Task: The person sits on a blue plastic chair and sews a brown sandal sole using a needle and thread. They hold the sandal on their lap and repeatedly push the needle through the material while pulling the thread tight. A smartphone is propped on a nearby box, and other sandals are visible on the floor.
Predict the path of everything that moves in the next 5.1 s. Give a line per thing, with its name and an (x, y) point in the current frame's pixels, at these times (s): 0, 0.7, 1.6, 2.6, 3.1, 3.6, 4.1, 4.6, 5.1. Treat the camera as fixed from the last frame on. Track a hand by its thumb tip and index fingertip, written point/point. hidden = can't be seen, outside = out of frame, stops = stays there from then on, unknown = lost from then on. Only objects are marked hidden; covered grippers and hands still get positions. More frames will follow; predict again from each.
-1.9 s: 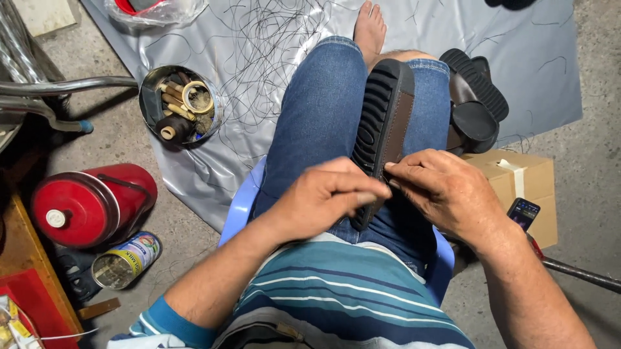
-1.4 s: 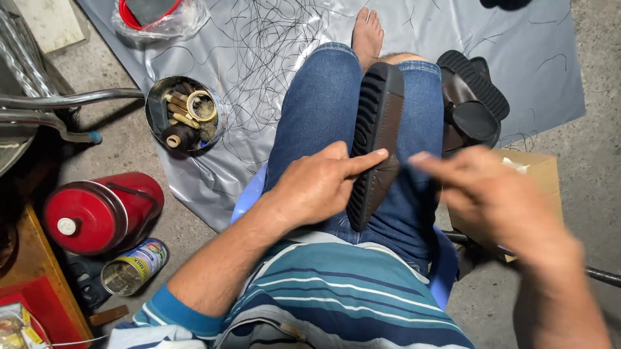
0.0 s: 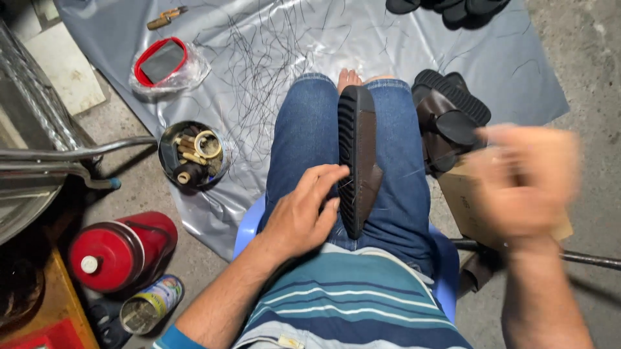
sewing awl needle: hidden (389, 168) (369, 178) (366, 176) (353, 173) (371, 178) (389, 182) (409, 187) (378, 189)
black sewing thread: (347, 181) (336, 190) hidden hidden hidden hidden hidden (384, 172) (365, 181)
left hand: (334, 205)/(351, 178) (338, 204)/(340, 156) (324, 183)/(324, 154) (354, 195)/(351, 153) (350, 195)/(340, 151) (327, 198)/(335, 195) (330, 192)/(364, 161) (367, 182)/(371, 174) (351, 202)/(355, 195)
right hand: (496, 155)/(491, 136) (383, 166)/(379, 164) (399, 189)/(370, 173) (384, 181)/(364, 171) (367, 179)/(362, 171) (379, 187)/(362, 174) (406, 198)/(377, 169) (404, 203)/(395, 150) (383, 196)/(383, 190)

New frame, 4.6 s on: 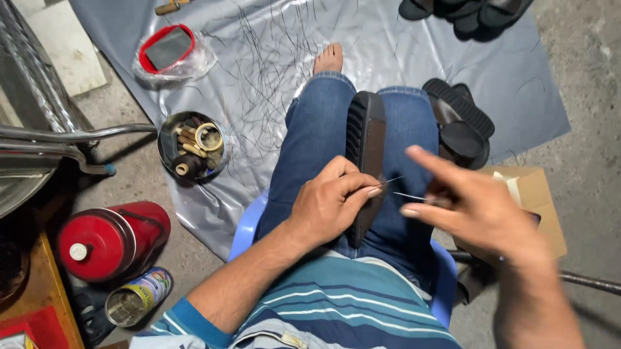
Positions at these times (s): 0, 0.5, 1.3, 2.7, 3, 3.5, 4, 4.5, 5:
brown sandal with black ribbed sole: (365, 163) (364, 166) (365, 167) (367, 163) (367, 160) (362, 156) (364, 156) (365, 160) (377, 160)
sewing awl needle: (415, 197) (383, 197) (395, 186) (376, 180) (372, 177) (364, 171) (368, 176) (384, 178) (403, 181)
black sewing thread: (391, 180) (371, 188) (350, 187) hidden hidden hidden hidden hidden (378, 172)
left hand: (373, 189)/(378, 182) (356, 208)/(360, 201) (335, 203)/(346, 199) (360, 199)/(362, 148) (362, 199)/(362, 149) (359, 195)/(352, 150) (347, 191)/(355, 183) (340, 189)/(371, 161) (357, 175)/(360, 172)
right hand: (410, 213)/(404, 159) (387, 204)/(388, 198) (391, 190)/(393, 185) (403, 191)/(376, 173) (392, 190)/(373, 171) (377, 179)/(374, 171) (387, 188)/(371, 171) (446, 190)/(417, 161) (394, 186)/(384, 179)

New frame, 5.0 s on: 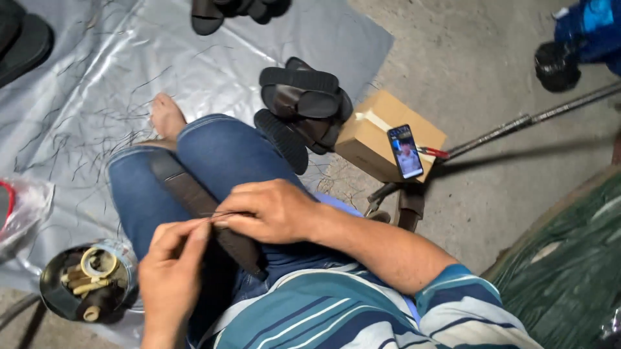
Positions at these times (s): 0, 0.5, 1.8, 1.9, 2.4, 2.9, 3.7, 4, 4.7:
brown sandal with black ribbed sole: (204, 208) (211, 208) (224, 207) (223, 204) (229, 205) (218, 215) (195, 214) (195, 212) (186, 215)
sewing awl needle: (233, 214) (227, 239) (219, 195) (219, 193) (231, 188) (244, 182) (211, 215) (207, 217) (197, 220)
black sewing thread: (213, 217) hidden hidden hidden hidden (237, 207) hidden hidden hidden
left hand: (202, 230)/(206, 224) (222, 251)/(218, 247) unknown
right hand: (223, 228)/(217, 223) (247, 222)/(253, 230) (228, 200)/(224, 201) (230, 200)/(223, 200) (237, 197)/(233, 196) (247, 195)/(229, 181) (240, 206)/(206, 212) (235, 216)/(206, 211) (213, 216)/(200, 214)

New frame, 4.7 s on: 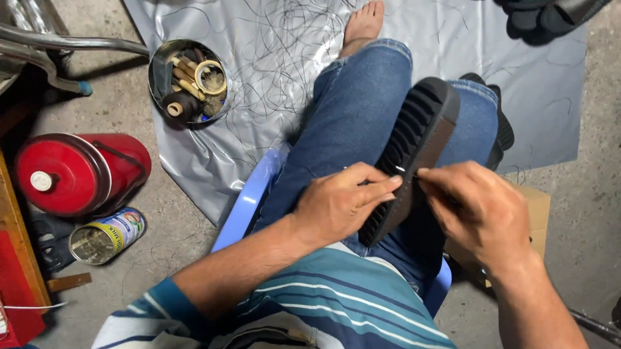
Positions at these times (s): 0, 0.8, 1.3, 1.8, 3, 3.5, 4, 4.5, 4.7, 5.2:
brown sandal with black ribbed sole: (409, 160) (416, 160) (419, 165) (422, 165) (419, 160) (417, 166) (415, 162) stops
sewing awl needle: (411, 173) (442, 187) (461, 197) (420, 200) (463, 172) (429, 174) (422, 169) (416, 164) stops
black sewing thread: hidden hidden (448, 182) (424, 181) hidden (387, 168) hidden hidden hidden hidden
left hand: (386, 195)/(394, 177) (377, 180)/(428, 163) (425, 187)/(432, 180) (399, 205)/(408, 196) (388, 179)/(406, 163) (319, 128)/(320, 115) (405, 194)/(409, 168) (399, 194)/(408, 172) (393, 194)/(401, 172) (359, 181)/(363, 181)
right hand: (429, 184)/(423, 172) (457, 209)/(440, 175) (449, 215)/(457, 164) (432, 202)/(439, 193) (447, 161)/(444, 159) (457, 198)/(436, 171) (450, 190)/(425, 164) (442, 187)/(424, 163) (430, 177)/(422, 163) (434, 184)/(425, 166)

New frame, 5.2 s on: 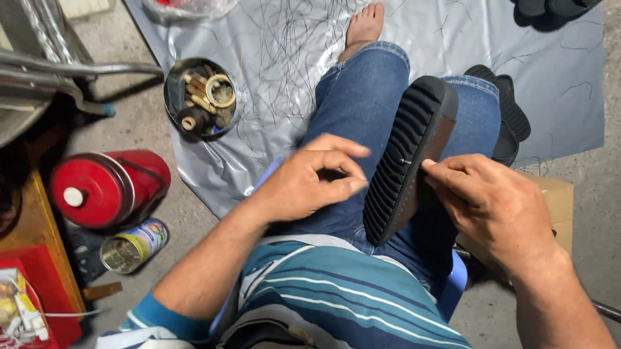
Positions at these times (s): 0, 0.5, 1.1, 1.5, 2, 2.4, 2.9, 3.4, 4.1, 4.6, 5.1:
brown sandal with black ribbed sole: (410, 158) (415, 158) (419, 163) (418, 169) (424, 169) (422, 166) (424, 169) (418, 161) (416, 163) (417, 158) (415, 153)
sewing awl needle: (413, 165) (443, 175) (479, 187) (469, 180) (454, 189) (455, 181) (456, 173) (455, 179) (425, 164) (422, 160) (418, 156)
black sewing thread: hidden hidden (449, 170) (436, 168) (436, 182) hidden hidden hidden hidden hidden hidden
left hand: (357, 182)/(362, 182) (387, 177)/(435, 149) (428, 176)/(435, 169) (420, 168)/(429, 160) (425, 180)/(429, 173) (401, 200)/(407, 196) (391, 201)/(400, 203) (385, 178)/(414, 156) (403, 187)/(404, 154) (407, 188)/(413, 164) (404, 187)/(410, 164)
right hand: (434, 182)/(423, 165) (437, 190)/(424, 164) (461, 207)/(463, 150) (446, 172)/(445, 163) (449, 181)/(441, 187) (486, 184)/(479, 183) (447, 173)/(447, 170) (444, 180)/(435, 170) (459, 186)/(430, 161) (451, 187)/(429, 156) (433, 165)/(430, 158)

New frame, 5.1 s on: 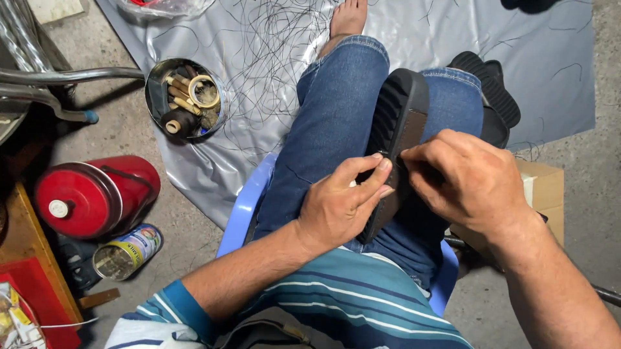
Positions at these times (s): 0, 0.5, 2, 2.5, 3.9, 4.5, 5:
brown sandal with black ribbed sole: (393, 153) (395, 153) (400, 166) (398, 169) (394, 170) (396, 158) (394, 159)
sewing awl needle: (397, 156) hidden (413, 176) (445, 167) (407, 159) (403, 156) (400, 154)
black sewing thread: hidden hidden hidden (421, 172) hidden hidden (383, 156)
left hand: (386, 188)/(389, 166) (361, 195)/(373, 193) (384, 194)/(391, 187) (362, 179)/(380, 155) (394, 189)/(389, 152) (390, 182)/(393, 158) (370, 179)/(377, 163)
right hand: (412, 165)/(408, 158) (428, 176)/(407, 158) (415, 189)/(423, 184) (445, 174)/(463, 139) (442, 176)/(414, 151) (431, 174)/(411, 146) (418, 165)/(414, 151)

